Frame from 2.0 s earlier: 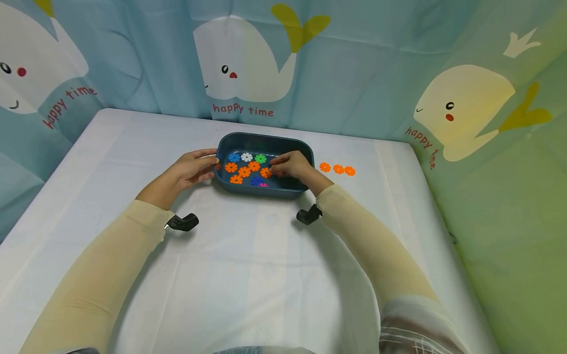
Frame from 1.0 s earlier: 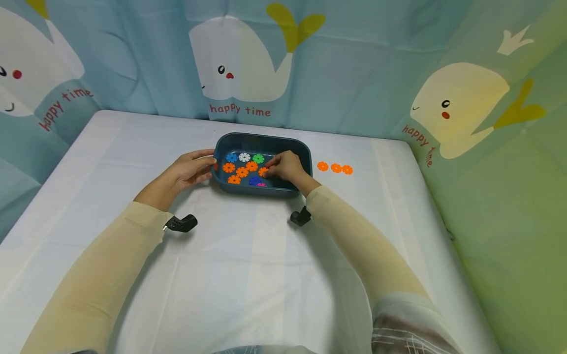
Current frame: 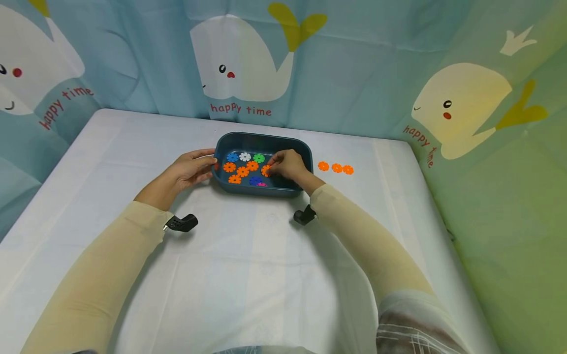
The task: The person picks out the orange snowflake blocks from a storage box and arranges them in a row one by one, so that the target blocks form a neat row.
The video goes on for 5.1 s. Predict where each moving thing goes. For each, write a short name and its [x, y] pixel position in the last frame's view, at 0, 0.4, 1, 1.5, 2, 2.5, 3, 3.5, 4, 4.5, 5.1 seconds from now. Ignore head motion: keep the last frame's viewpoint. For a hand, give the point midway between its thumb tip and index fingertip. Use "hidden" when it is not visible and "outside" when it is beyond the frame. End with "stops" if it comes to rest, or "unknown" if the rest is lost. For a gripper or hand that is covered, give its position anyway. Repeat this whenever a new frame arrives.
orange snowflake block: [267, 171] [268, 171] [273, 171] [278, 168] [288, 166] [302, 160] [315, 159] [328, 158] [340, 160] [352, 164] [359, 167]
right hand: [279, 169] [282, 169] [286, 167] [291, 165] [300, 164] [314, 158] [327, 156] [341, 156] [354, 157] [364, 161] [373, 164]

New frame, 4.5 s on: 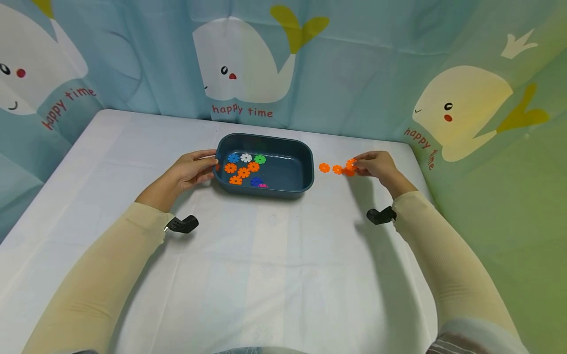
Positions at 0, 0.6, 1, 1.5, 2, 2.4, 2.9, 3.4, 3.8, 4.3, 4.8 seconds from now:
right hand: [365, 162] [374, 166] [374, 169] [373, 170] [371, 167] [351, 157] [321, 151] [300, 154] [287, 155] [274, 161] [268, 164]

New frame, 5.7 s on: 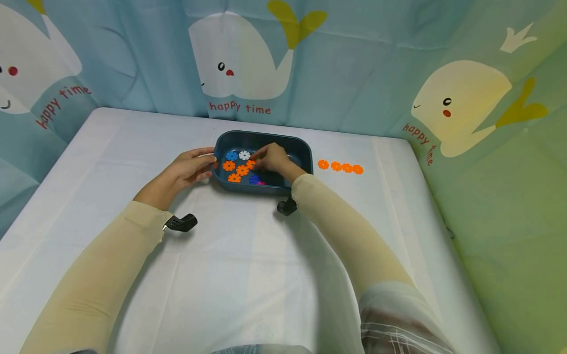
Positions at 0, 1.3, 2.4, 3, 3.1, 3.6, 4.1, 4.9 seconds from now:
orange snowflake block: [251, 165] [253, 165] [263, 166] [271, 165] [273, 164] [286, 161] [295, 160] [313, 163]
right hand: [263, 163] [265, 166] [276, 163] [285, 163] [287, 162] [299, 158] [310, 158] [328, 160]

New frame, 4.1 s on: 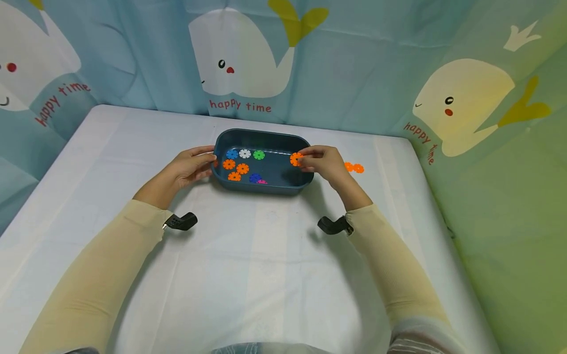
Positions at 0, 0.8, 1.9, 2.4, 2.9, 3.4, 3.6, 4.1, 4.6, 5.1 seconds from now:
orange snowflake block: [296, 159] [314, 162] [322, 173] stops
right hand: [310, 157] [329, 159] [338, 170] [340, 172] [340, 173] [339, 167] [332, 162] [314, 157] [295, 157] [282, 160]

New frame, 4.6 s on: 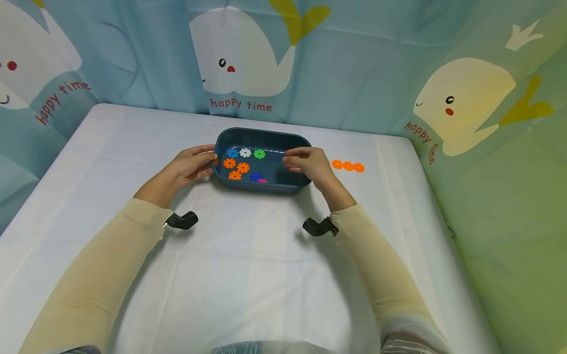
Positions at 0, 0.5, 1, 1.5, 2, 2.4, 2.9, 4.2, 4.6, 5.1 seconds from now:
orange snowflake block: [244, 168] [244, 168] [244, 168] [244, 168] [244, 168] [242, 167] [243, 168] [248, 166] [253, 165] [262, 165]
right hand: [296, 156] [283, 159] [274, 158] [263, 160] [257, 163] [255, 165] [254, 167] [261, 163] [266, 164] [275, 163]

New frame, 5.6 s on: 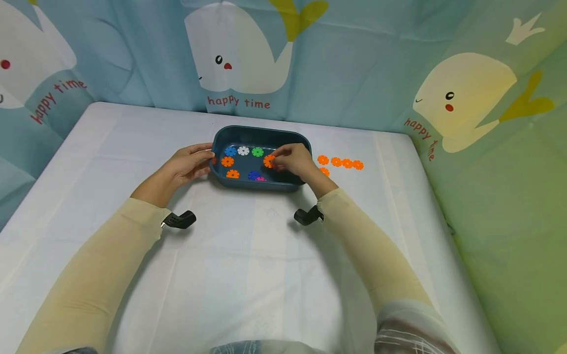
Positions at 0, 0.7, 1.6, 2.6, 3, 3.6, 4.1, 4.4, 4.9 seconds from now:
orange snowflake block: [269, 161] [278, 159] [298, 156] [316, 157] [324, 158] [333, 165] [337, 170] [338, 172] [337, 175]
right hand: [283, 159] [292, 156] [311, 153] [330, 154] [338, 157] [347, 163] [353, 168] stops

